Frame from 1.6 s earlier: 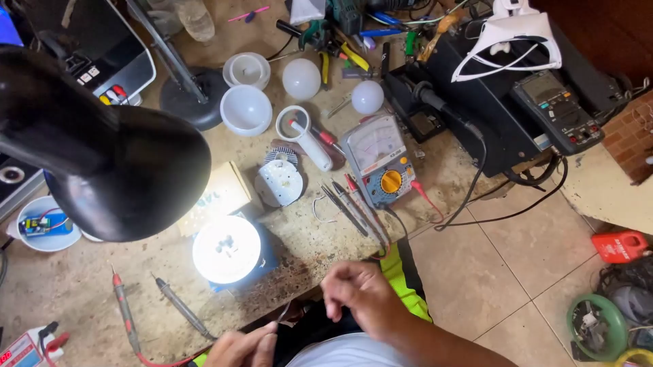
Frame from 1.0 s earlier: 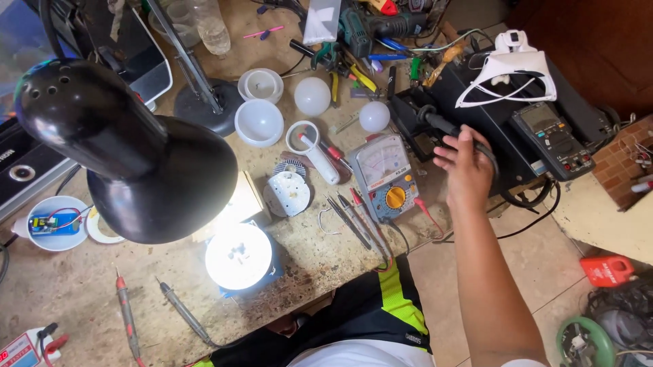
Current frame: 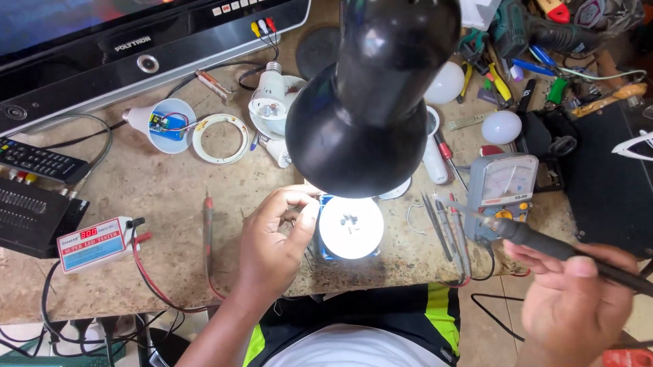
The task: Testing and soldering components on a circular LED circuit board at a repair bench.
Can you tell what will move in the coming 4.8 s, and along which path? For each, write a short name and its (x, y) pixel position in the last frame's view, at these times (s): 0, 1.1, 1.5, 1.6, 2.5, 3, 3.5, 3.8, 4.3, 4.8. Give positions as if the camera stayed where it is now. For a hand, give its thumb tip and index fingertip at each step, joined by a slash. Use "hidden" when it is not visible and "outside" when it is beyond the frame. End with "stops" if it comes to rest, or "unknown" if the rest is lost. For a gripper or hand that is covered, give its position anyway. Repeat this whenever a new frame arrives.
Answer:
soldering iron: (541, 243) (565, 216) (639, 252) (640, 250) (623, 228) (472, 240) (442, 224) (442, 224) (440, 224) (434, 224)
thin solder wire: (289, 217) (303, 205) hidden hidden hidden hidden hidden hidden hidden hidden
left hand: (312, 211)/(315, 208) (318, 207)/(311, 210) (304, 203)/(293, 192) (305, 203)/(295, 192) (315, 208)/(310, 203) (314, 190)/(299, 205) (315, 186)/(319, 189) (316, 186)/(317, 187) (317, 184)/(315, 186) (317, 183)/(311, 190)
right hand: (582, 259)/(581, 247) (610, 239)/(605, 226) (639, 255)/(647, 254) (638, 255)/(646, 252) (631, 238)/(642, 236) (505, 255)/(502, 240) (473, 237)/(468, 224) (475, 237)/(469, 225) (473, 235)/(466, 223) (465, 233)/(458, 222)

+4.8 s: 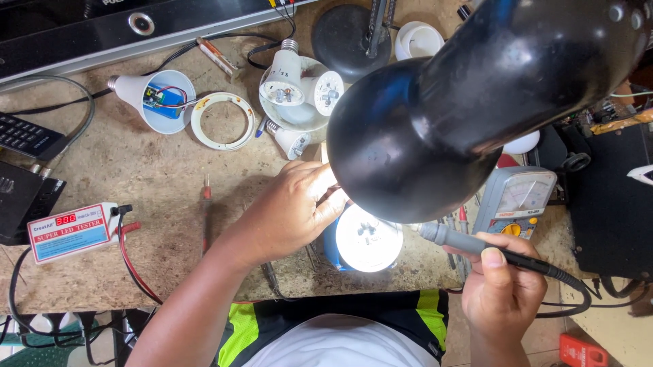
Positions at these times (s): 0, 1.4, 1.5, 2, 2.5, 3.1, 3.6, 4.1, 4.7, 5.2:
soldering iron: (465, 243) (465, 240) (465, 240) (464, 238) (506, 255) (457, 229) (446, 242) (489, 291) (401, 313) (398, 308)
thin solder wire: hidden hidden hidden hidden hidden (333, 202) (306, 224) (317, 225) stops
left hand: (347, 190)/(338, 196) (349, 194)/(341, 194) (349, 194)/(337, 196) (349, 193)/(339, 194) (346, 203)/(339, 205) (335, 209)/(338, 205) (322, 223)/(326, 222) (329, 227)/(337, 215) (334, 225)/(339, 216) (333, 223)/(337, 217)
right hand: (492, 253)/(483, 239) (491, 248)/(482, 236) (491, 248)/(482, 235) (491, 247)/(479, 234) (543, 278)/(539, 260) (359, 280)/(433, 249) (388, 272)/(430, 214) (501, 342)/(504, 306) (407, 347)/(415, 332) (401, 342)/(411, 326)

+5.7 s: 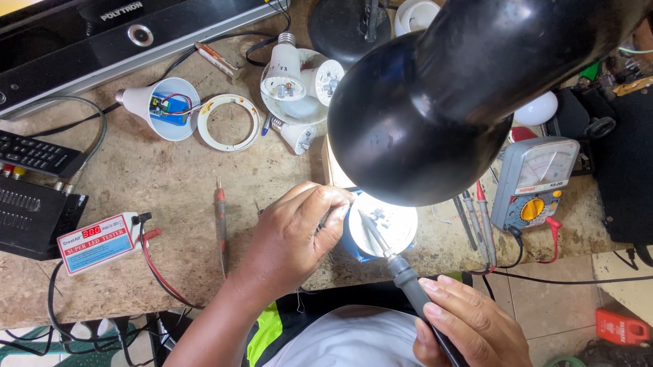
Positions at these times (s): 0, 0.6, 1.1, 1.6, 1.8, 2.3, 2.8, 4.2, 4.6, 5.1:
soldering iron: (414, 292) (413, 291) (412, 291) (412, 290) (415, 292) (413, 290) (413, 290) outside outside (637, 160)
thin solder wire: (325, 219) (324, 218) (323, 219) (324, 219) (324, 218) (323, 219) (324, 220) hidden hidden (276, 195)
left hand: (342, 213)/(345, 206) (343, 212)/(345, 205) (343, 212)/(344, 208) (345, 211)/(345, 206) (341, 210)/(343, 204) (344, 210)/(344, 206) (345, 212)/(347, 204) (267, 203)/(268, 198) (249, 207)/(247, 205) (272, 186)/(271, 179)
right hand: (419, 322)/(429, 306) (419, 323)/(429, 306) (420, 323)/(429, 305) (420, 323)/(430, 305) (424, 325)/(434, 309) (423, 322)/(431, 305) (423, 321)/(431, 305) outside outside (645, 168)/(642, 162)

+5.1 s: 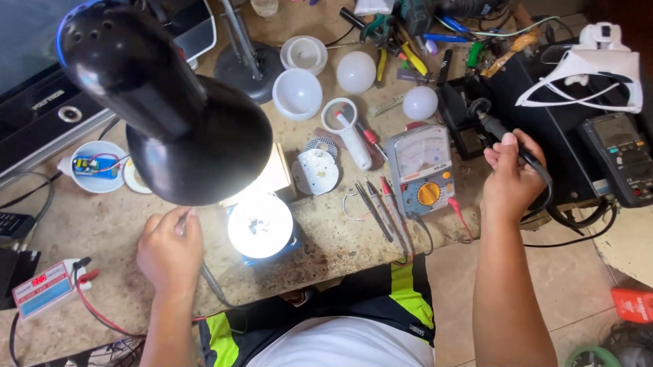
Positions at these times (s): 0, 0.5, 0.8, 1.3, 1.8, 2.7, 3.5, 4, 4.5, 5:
soldering iron: (500, 133) (484, 121) stops
thin solder wire: (184, 222) (196, 219) (193, 254) (186, 329) (186, 329) (186, 329) hidden hidden hidden hidden
small blue box: (272, 254) (272, 254) (272, 254) (272, 254) (272, 254) (272, 254) (248, 250) (232, 252) (230, 266) (230, 266)
gray test probe with red tip and lead: (153, 258) (153, 258) (153, 258) (153, 258) (142, 292) outside (177, 289) (188, 272) stops
gray test probe with black tip and lead: (211, 280) (211, 280) (211, 280) (211, 280) (197, 262) (368, 326) (283, 222) (285, 213) (324, 198) (311, 200)
left hand: (189, 216)/(188, 210) (205, 211)/(204, 204) (213, 224)/(209, 213) (142, 275)/(127, 264) (145, 310)/(126, 302) outside (175, 293)/(164, 276) (187, 265)/(182, 252) (186, 260)/(194, 250) (189, 257)/(199, 247)
right hand: (513, 138)/(516, 133) (489, 177)/(498, 158) (488, 211)/(509, 196) (252, 347)/(244, 339) (214, 287)/(192, 283) outside/(351, 348) (245, 269)/(262, 223) (229, 267)/(269, 220) (288, 200)/(292, 185) (273, 204)/(272, 199)

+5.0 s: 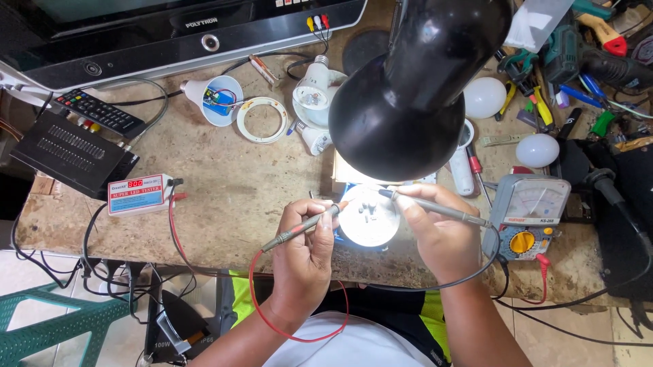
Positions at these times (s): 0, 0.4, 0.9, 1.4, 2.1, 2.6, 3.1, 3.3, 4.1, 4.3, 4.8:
gray test probe with black tip and lead: (437, 208) (436, 205) (434, 195) (432, 192) (441, 224) (437, 228) (434, 221) (433, 220) (439, 229) stops
right hand: (404, 198)/(401, 192) (400, 198)/(396, 192) (395, 193)/(394, 192) (395, 192)/(395, 194) (409, 209)/(403, 209) (407, 216)/(401, 212) (407, 211)/(401, 208) (403, 209)/(398, 208) (408, 215)/(404, 212) stops

